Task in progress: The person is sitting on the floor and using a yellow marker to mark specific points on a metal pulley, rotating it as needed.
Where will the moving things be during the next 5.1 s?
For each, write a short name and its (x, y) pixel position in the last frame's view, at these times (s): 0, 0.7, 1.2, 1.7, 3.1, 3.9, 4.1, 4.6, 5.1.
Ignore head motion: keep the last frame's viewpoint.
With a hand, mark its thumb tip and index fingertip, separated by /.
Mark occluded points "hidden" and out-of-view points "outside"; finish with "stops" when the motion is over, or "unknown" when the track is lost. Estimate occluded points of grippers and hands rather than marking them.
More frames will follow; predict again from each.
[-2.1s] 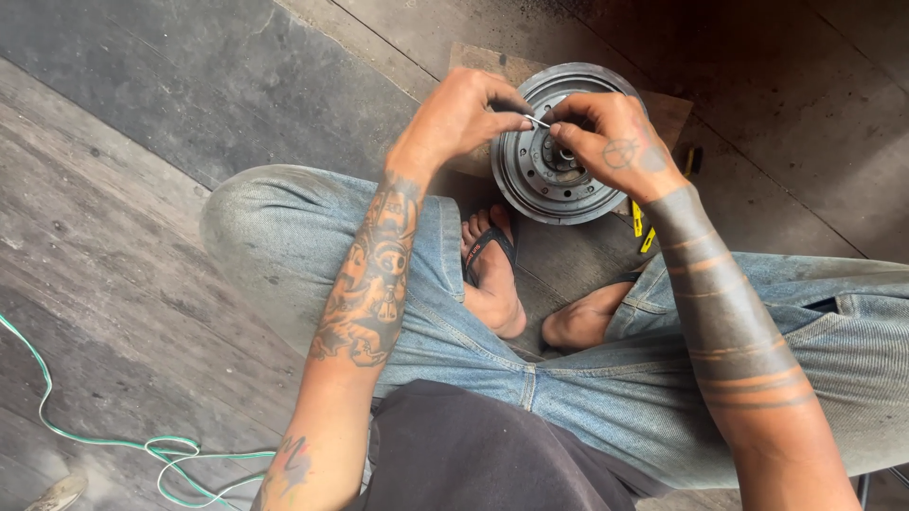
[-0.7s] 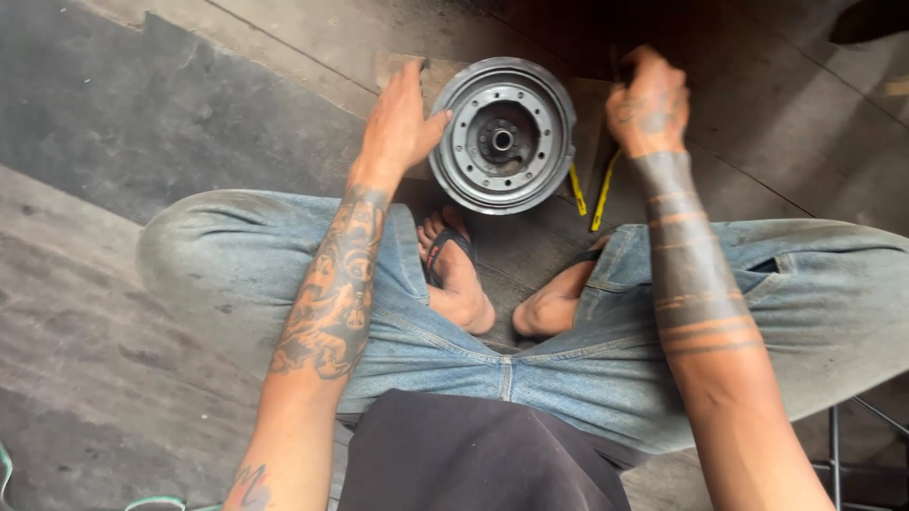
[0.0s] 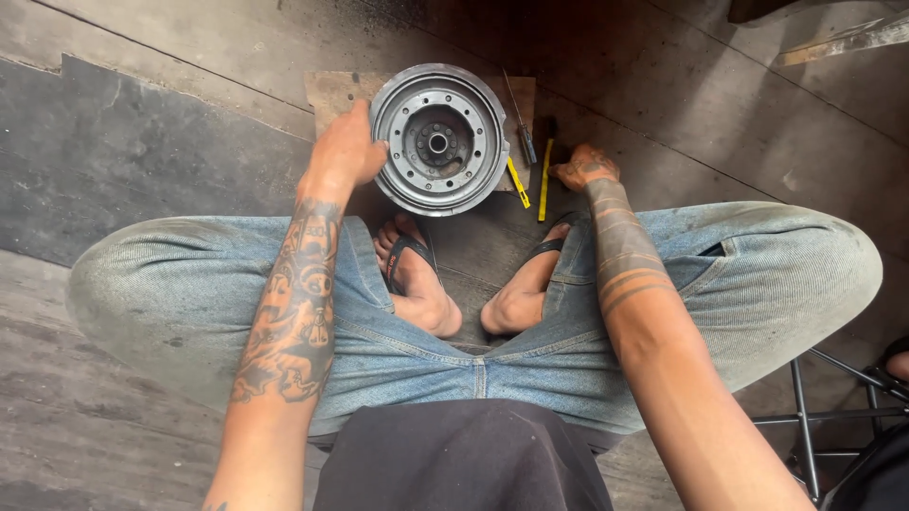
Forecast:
yellow-handled brush: (545, 180) (548, 63) (410, 184) (413, 179) (432, 178) (441, 132) (437, 133) (483, 92) (468, 104)
left hand: (379, 145)/(362, 113) (360, 147)/(360, 125) (359, 145)/(366, 124) (362, 143)/(366, 117) (373, 136)/(366, 117) (370, 140)/(363, 121) stops
right hand: (563, 167)/(573, 161) (568, 88)/(561, 80) (434, 185)/(406, 161) (435, 182)/(407, 167) (447, 171)/(424, 174) (448, 135)/(424, 134) (455, 129)/(434, 131) (500, 96)/(477, 88) (481, 104)/(461, 93)

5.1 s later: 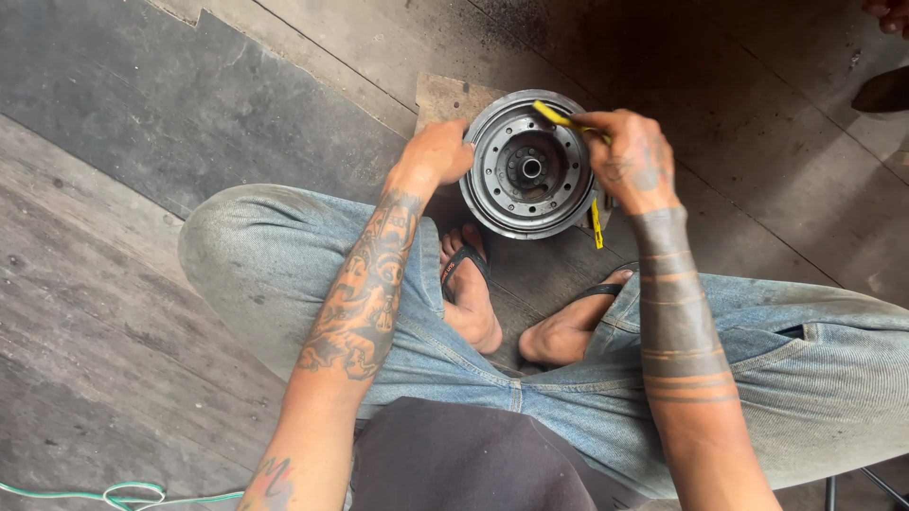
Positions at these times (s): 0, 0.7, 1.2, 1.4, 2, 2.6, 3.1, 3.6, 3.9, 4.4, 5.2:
yellow-handled brush: (591, 133) (569, 137) (563, 137) (621, 131) (594, 106) (603, 126) (584, 228) (596, 188) (577, 159) (549, 132) (555, 256)
left hand: (470, 147)/(461, 126) (470, 147)/(462, 128) (468, 148)/(462, 129) (470, 148)/(463, 129) (473, 146)/(474, 130) (480, 152)/(470, 132) (477, 157)/(467, 134) (465, 146)/(466, 124) (466, 148)/(469, 125) (481, 156)/(477, 136) (468, 145)/(463, 120)
right hand: (590, 136)/(572, 121) (566, 146)/(548, 136) (574, 147)/(554, 139) (607, 134)/(591, 125) (582, 116)/(559, 101) (594, 129)/(576, 120) (585, 227)/(584, 242) (582, 166)/(580, 158) (576, 138)/(576, 124) (549, 114)/(559, 114) (532, 248)/(536, 232)

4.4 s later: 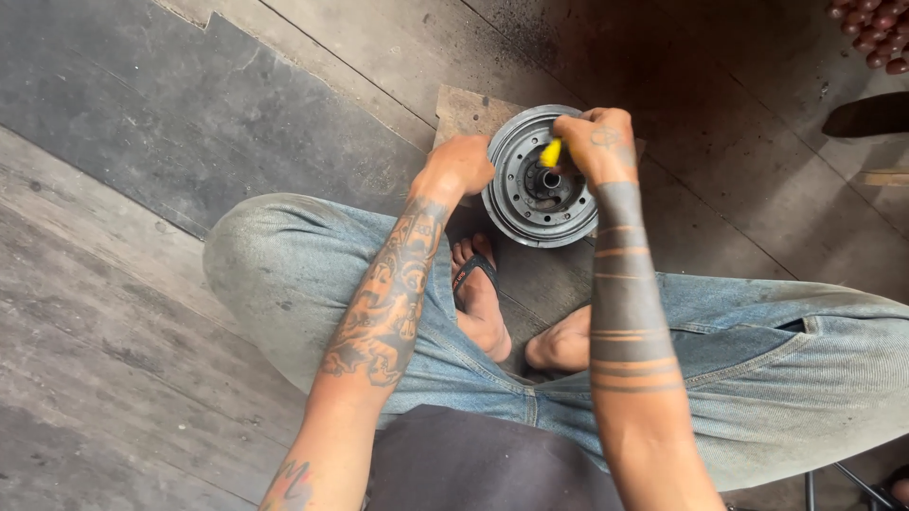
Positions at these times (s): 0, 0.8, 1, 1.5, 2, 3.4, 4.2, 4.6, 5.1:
yellow-handled brush: (560, 145) (565, 264) (654, 247) (576, 115) (565, 98) (615, 205) (660, 205) (635, 209) (580, 267)
left hand: (492, 166)/(486, 146) (481, 155)/(474, 131) (476, 157)/(477, 132) (474, 161)/(481, 135) (478, 162)/(483, 139) (494, 171)/(484, 140) (493, 171)/(479, 140) stops
right hand: (561, 128)/(569, 128) (544, 256)/(546, 241) (642, 247)/(640, 234) (568, 132)/(544, 127) (559, 123)/(543, 119) (622, 218)/(622, 207) (631, 206)/(632, 193) (597, 219)/(599, 211) (556, 265)/(553, 262)

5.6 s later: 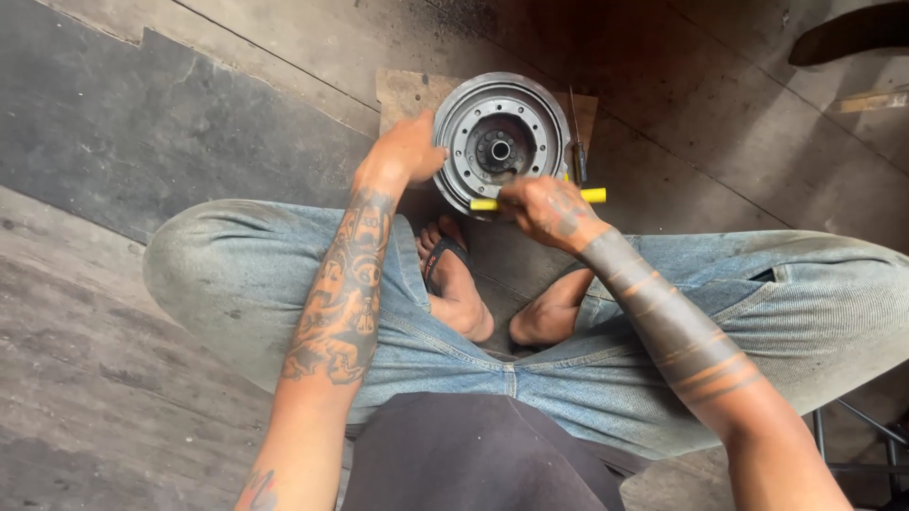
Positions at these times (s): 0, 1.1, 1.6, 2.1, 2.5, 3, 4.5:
yellow-handled brush: (538, 200) (546, 184) (536, 200) (544, 189) (570, 192) (539, 188) (501, 186)
right hand: (505, 204)/(510, 206) (510, 188)/(516, 195) (504, 203)/(508, 203) (515, 197)/(519, 195) (546, 193)/(537, 195) (512, 186)/(511, 186) (501, 177)/(491, 171)

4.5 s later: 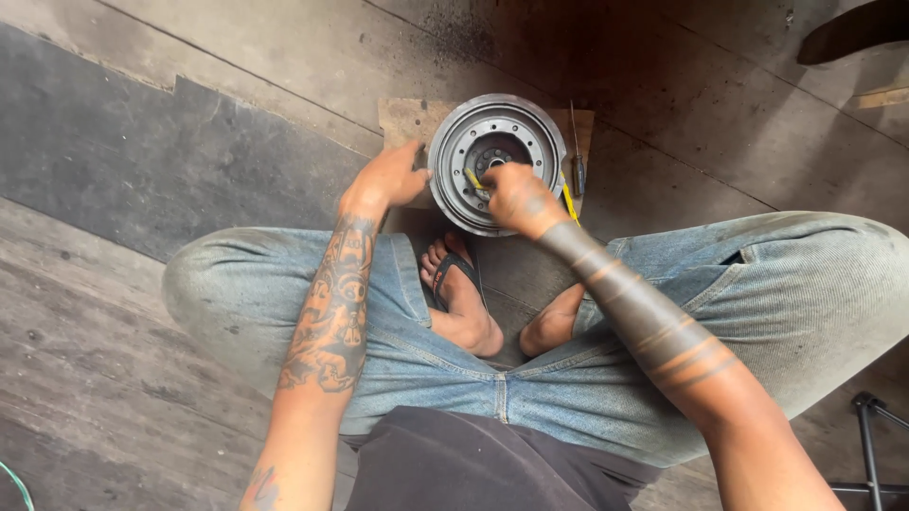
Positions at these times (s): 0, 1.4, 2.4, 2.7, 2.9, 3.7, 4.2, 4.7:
yellow-handled brush: (500, 199) (507, 202) (510, 194) (499, 205) (521, 183) (503, 204) (522, 213) (516, 181)
left hand: (425, 171)/(414, 145) (453, 189)/(415, 169) (445, 188)/(428, 167) (443, 177)/(424, 149) (448, 184)/(429, 150) (452, 204)/(431, 164) (450, 206)/(429, 175) (454, 216)/(434, 193)
right hand: (498, 189)/(490, 185) (508, 194)/(499, 188) (507, 188)/(497, 186) (493, 183)/(484, 176) (511, 162)/(501, 153) (504, 200)/(499, 195) (507, 192)/(502, 189) (499, 160)/(490, 152)

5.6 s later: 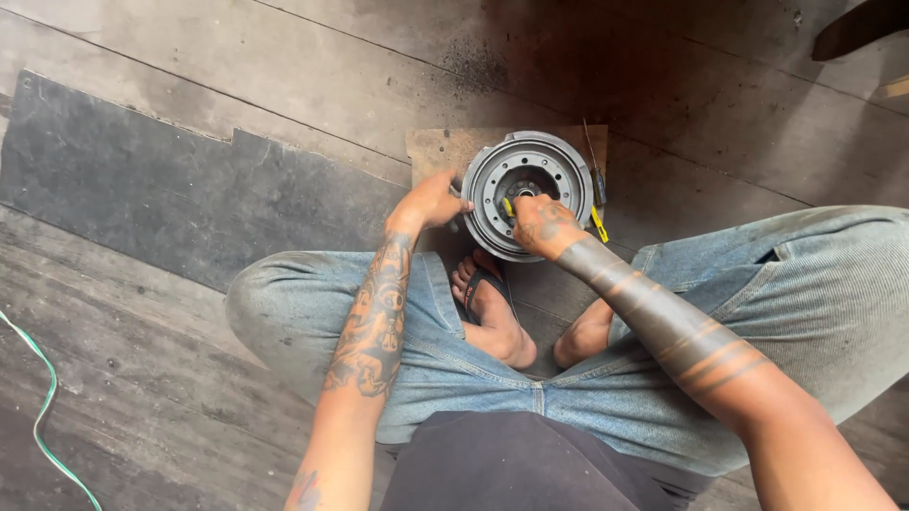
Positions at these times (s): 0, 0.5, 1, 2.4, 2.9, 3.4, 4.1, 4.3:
yellow-handled brush: (524, 221) (552, 225) (547, 188) (537, 227) (544, 214) (563, 168) (558, 173) (637, 117)
right hand: (524, 219)/(520, 217) (535, 200)/(528, 200) (529, 166)/(517, 165) (518, 205)/(512, 209) (522, 186)/(515, 189) (545, 141)/(531, 142) (533, 179)/(528, 178) (593, 134)/(591, 133)

